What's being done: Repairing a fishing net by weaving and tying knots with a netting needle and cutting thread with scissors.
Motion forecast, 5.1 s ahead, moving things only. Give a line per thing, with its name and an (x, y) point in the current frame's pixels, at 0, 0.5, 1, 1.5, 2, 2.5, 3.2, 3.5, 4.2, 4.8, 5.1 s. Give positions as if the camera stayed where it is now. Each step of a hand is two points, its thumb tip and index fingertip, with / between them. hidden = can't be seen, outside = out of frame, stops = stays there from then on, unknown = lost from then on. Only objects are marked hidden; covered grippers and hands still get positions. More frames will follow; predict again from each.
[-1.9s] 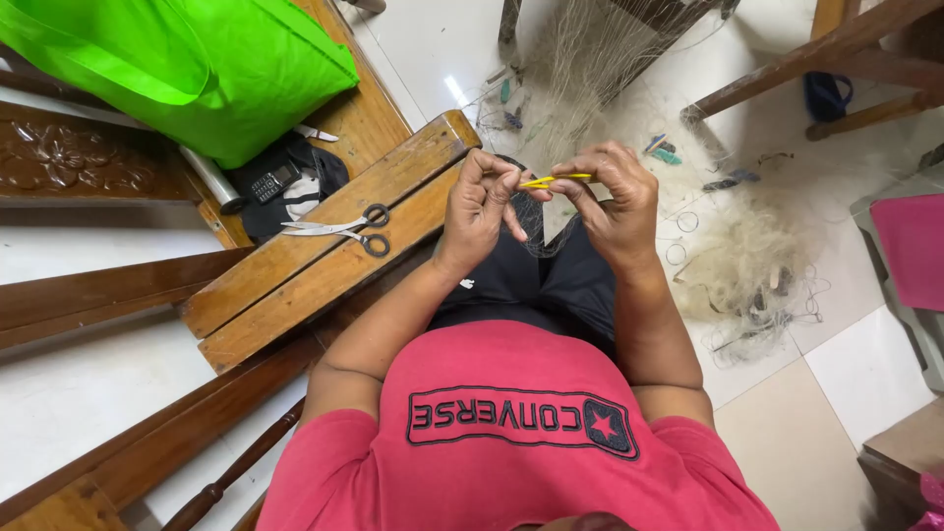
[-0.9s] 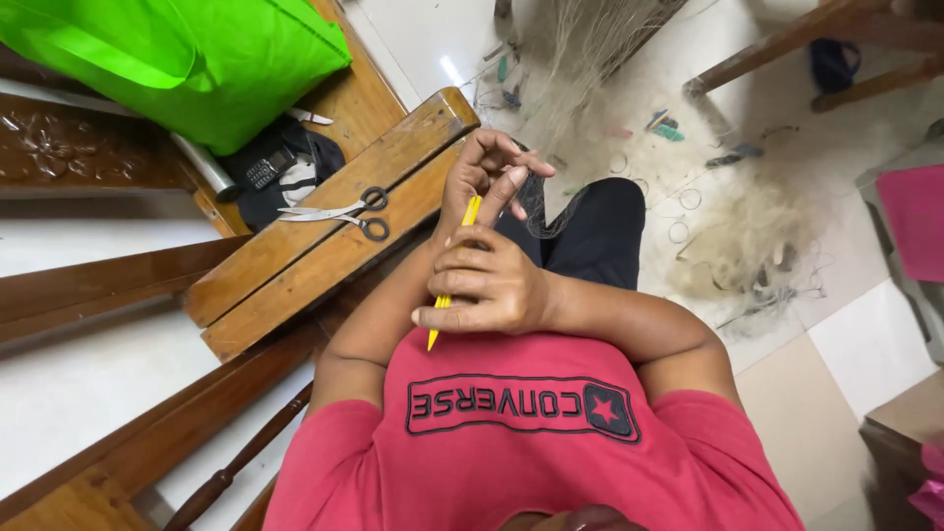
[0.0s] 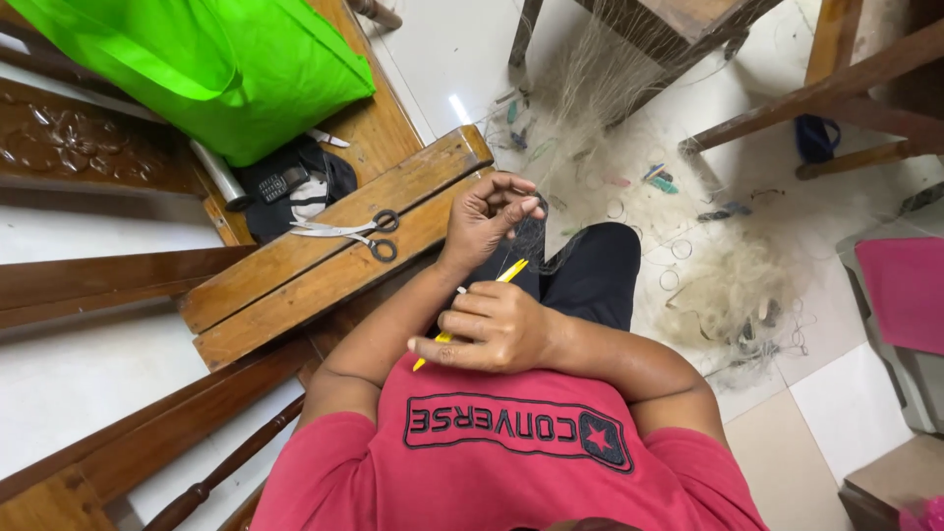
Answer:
yellow netting needle: (470, 313) (470, 309) (615, 209) (627, 150) (593, 152) (573, 186) (476, 298) (473, 323) (561, 349) (609, 231) (530, 181)
translucent fishing net: (543, 221) (548, 219) (548, 227) (551, 226) (551, 232) (556, 245) (556, 225) (558, 221) (544, 212) (512, 228) (513, 224)
left hand: (536, 202)/(533, 185) (541, 214)/(536, 210) (519, 207)/(515, 218) (522, 209)/(519, 224) (525, 210)/(525, 224) (527, 210)/(530, 216) (520, 209)/(519, 206) (542, 226)/(537, 188) (526, 170)/(526, 166) (388, 140)/(398, 147) (387, 148)/(396, 153)
right hand: (445, 345)/(415, 347) (430, 340)/(409, 333) (588, 214)/(565, 207) (564, 159)/(572, 167) (549, 188)/(551, 182) (521, 219)/(529, 214) (438, 339)/(435, 324) (439, 363)/(435, 359) (545, 389)/(522, 375) (628, 225)/(614, 220) (532, 176)/(532, 188)

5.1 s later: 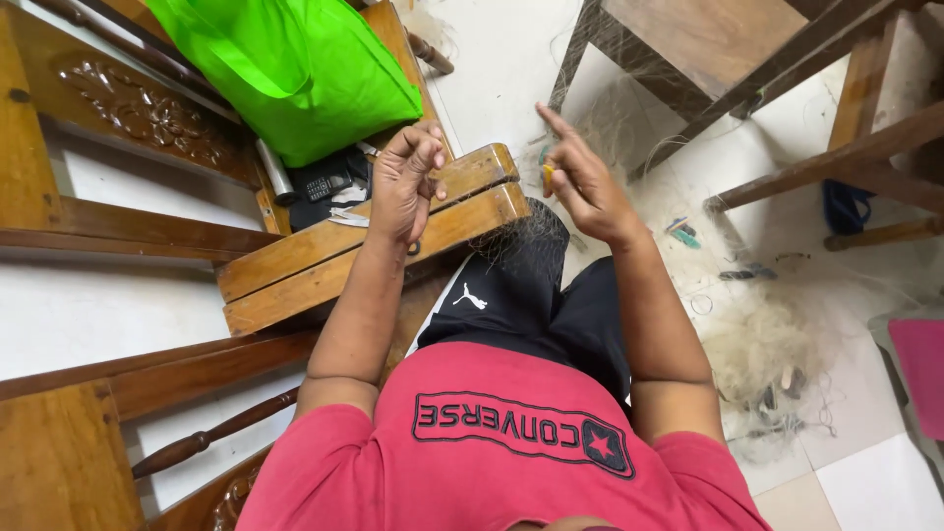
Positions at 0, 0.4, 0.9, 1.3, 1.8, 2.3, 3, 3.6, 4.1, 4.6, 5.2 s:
yellow netting needle: (549, 178) (563, 243) (556, 245) (540, 211) (547, 161) (523, 206) (518, 259) (496, 263) (466, 305) (470, 328) (464, 333)
translucent fishing net: (531, 221) (522, 233) (513, 243) (512, 244) (509, 245) (506, 259) (508, 241) (528, 241) (523, 261) (518, 270) (527, 275)
left hand: (431, 141)/(437, 147) (443, 139)/(445, 143) (452, 186)/(427, 157) (437, 192)/(419, 155) (442, 209)/(434, 167) (450, 223)/(441, 176) (468, 250)/(449, 157) (447, 255)/(449, 161) (440, 258)/(438, 153) (448, 265)/(440, 167) (469, 251)/(436, 156)
right hand: (551, 172)/(550, 188) (556, 243)/(566, 241) (554, 240)/(560, 238) (538, 212)/(538, 208) (490, 180)/(503, 181) (476, 234)/(490, 224) (479, 276)/(478, 271) (459, 295)/(463, 287) (431, 346)/(430, 347) (461, 391)/(445, 377) (454, 382)/(439, 373)

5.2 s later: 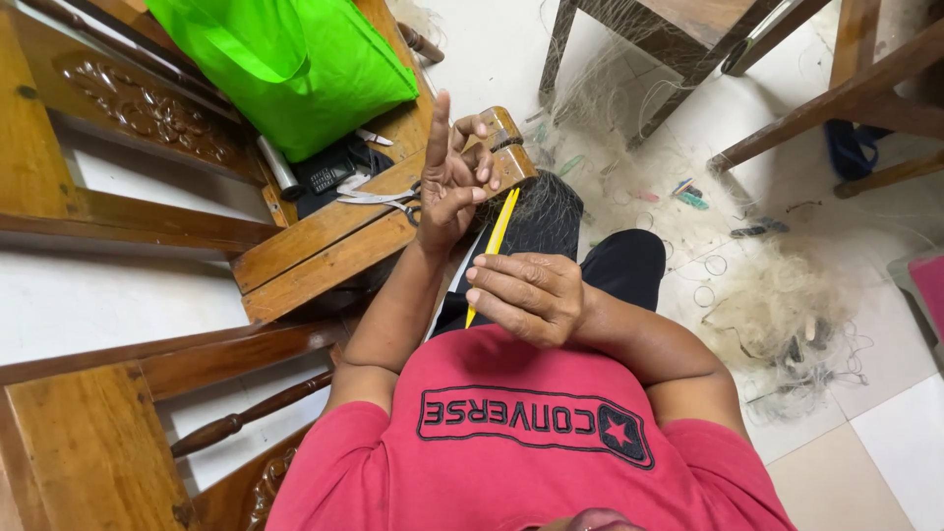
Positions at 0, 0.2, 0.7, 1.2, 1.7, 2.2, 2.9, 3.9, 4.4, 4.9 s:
yellow netting needle: (493, 252) (492, 245) (494, 212) (487, 188) (489, 181) (482, 185) (596, 115) (524, 184) (571, 233) (599, 218)
translucent fishing net: (546, 209) (552, 199) (548, 178) (545, 165) (547, 161) (553, 164) (541, 171) (558, 174) (565, 182) (559, 185)
left hand: (485, 192)/(444, 97) (489, 167)/(423, 79) (506, 146)/(419, 71) (513, 150)/(432, 75) (515, 150)/(440, 84) (499, 127)/(442, 79) (524, 137)/(470, 76) (539, 154)/(497, 86) (547, 163)/(514, 103) (539, 142)/(500, 81)
right hand: (488, 302)/(472, 296) (482, 295)/(465, 288) (483, 258)/(471, 256) (472, 234)/(456, 237) (477, 221)/(463, 218) (442, 202)/(432, 208) (565, 109)/(548, 105) (517, 190)/(509, 194) (577, 257)/(579, 263) (616, 174)/(595, 179)

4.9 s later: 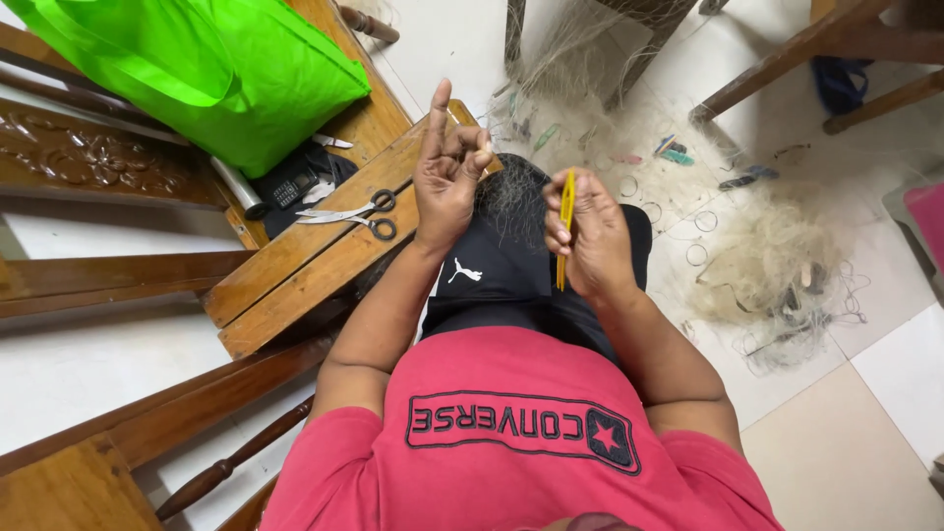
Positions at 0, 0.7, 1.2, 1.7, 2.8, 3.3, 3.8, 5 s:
yellow netting needle: (565, 227) (569, 234) (581, 233) (572, 221) (492, 298) (524, 249) (562, 199) (519, 171)
left hand: (490, 151)/(439, 87) (485, 173)/(397, 113) (513, 182)/(406, 113) (492, 171)/(427, 103) (509, 177)/(485, 110) (490, 167)/(456, 102) (463, 158)/(442, 112) (464, 173)/(464, 124)
right hand: (578, 179)/(556, 185) (529, 223)/(515, 213) (545, 221)/(531, 212) (544, 214)/(533, 209) (482, 301)/(467, 303) (514, 261)/(495, 226) (564, 210)/(545, 173) (503, 164)/(502, 159)

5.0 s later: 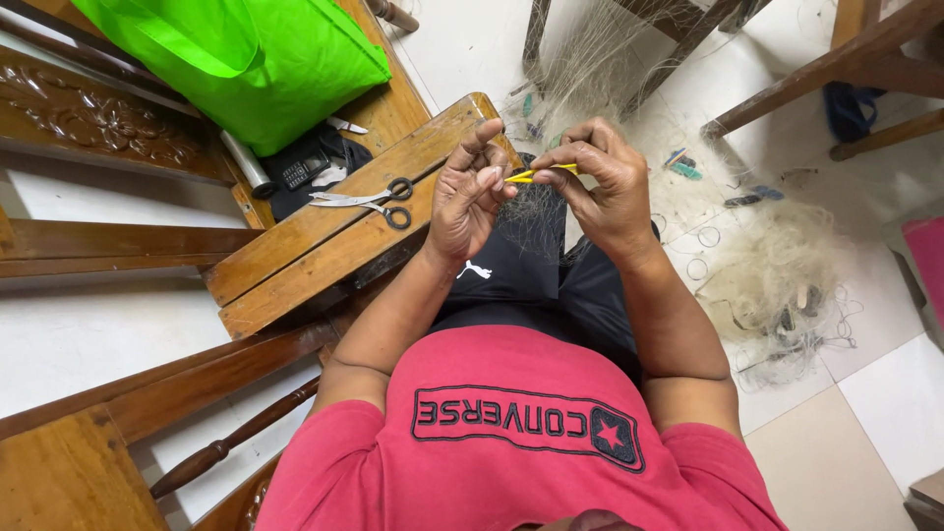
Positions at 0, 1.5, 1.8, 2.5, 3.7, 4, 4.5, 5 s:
yellow netting needle: (553, 173) (793, 69) (816, 77) (873, 238) (604, 284) (586, 305) (578, 324) (604, 314)
left hand: (493, 170)/(496, 121) (478, 158)/(482, 124) (498, 163)/(496, 146) (470, 148)/(478, 132) (481, 162)/(455, 151) (496, 156)/(451, 145) (526, 164)/(455, 153) (522, 152)/(458, 151)
right hand: (537, 164)/(537, 160) (911, 58)/(810, 60) outside/(806, 66) (933, 239)/(879, 220) (584, 293)/(592, 259) (567, 307)/(549, 287) (553, 323)/(540, 309) (578, 322)/(561, 286)

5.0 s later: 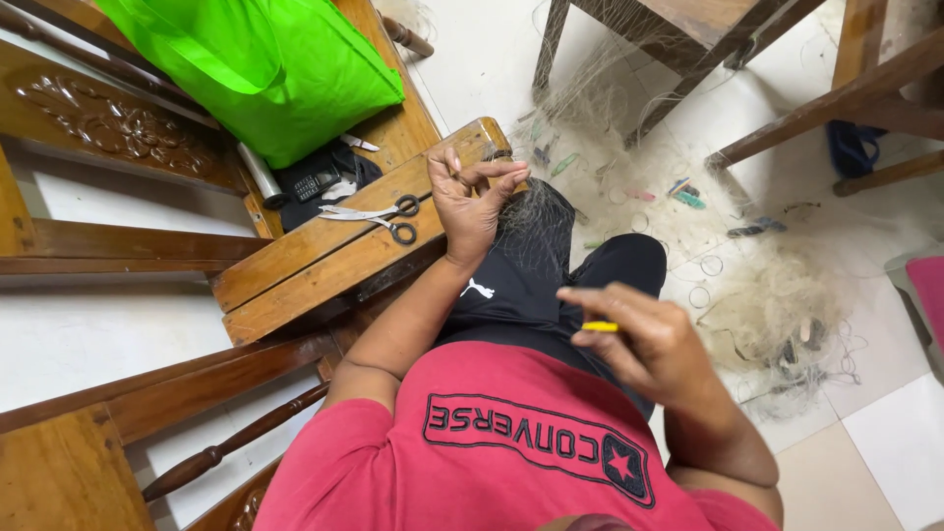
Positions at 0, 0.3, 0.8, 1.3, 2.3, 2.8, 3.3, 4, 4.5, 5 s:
yellow netting needle: (602, 326) (660, 138) (619, 78) (594, 100) (473, 284) (453, 349) (460, 355) (547, 340) (549, 140) (538, 169)
translucent fishing net: (537, 214) (540, 217) (554, 213) (556, 210) (564, 216) (563, 219) (550, 218) (542, 214) (539, 208) (529, 212)
left hand: (526, 166)/(464, 164) (534, 174)/(477, 175) (548, 178)/(491, 179) (555, 187)/(493, 180) (556, 187)/(496, 173) (552, 183)/(499, 172) (515, 173)/(477, 170) (484, 163)/(454, 166) (488, 167)/(460, 177) (482, 166)/(452, 169)
right hand: (575, 333)/(560, 297) (607, 131)/(574, 128) (580, 82)/(577, 118) (542, 151)/(561, 134) (453, 331)/(438, 324) (438, 391)/(426, 391) (447, 395)/(433, 397) (549, 339)/(536, 343) (544, 137)/(541, 130) (535, 168)/(535, 167)

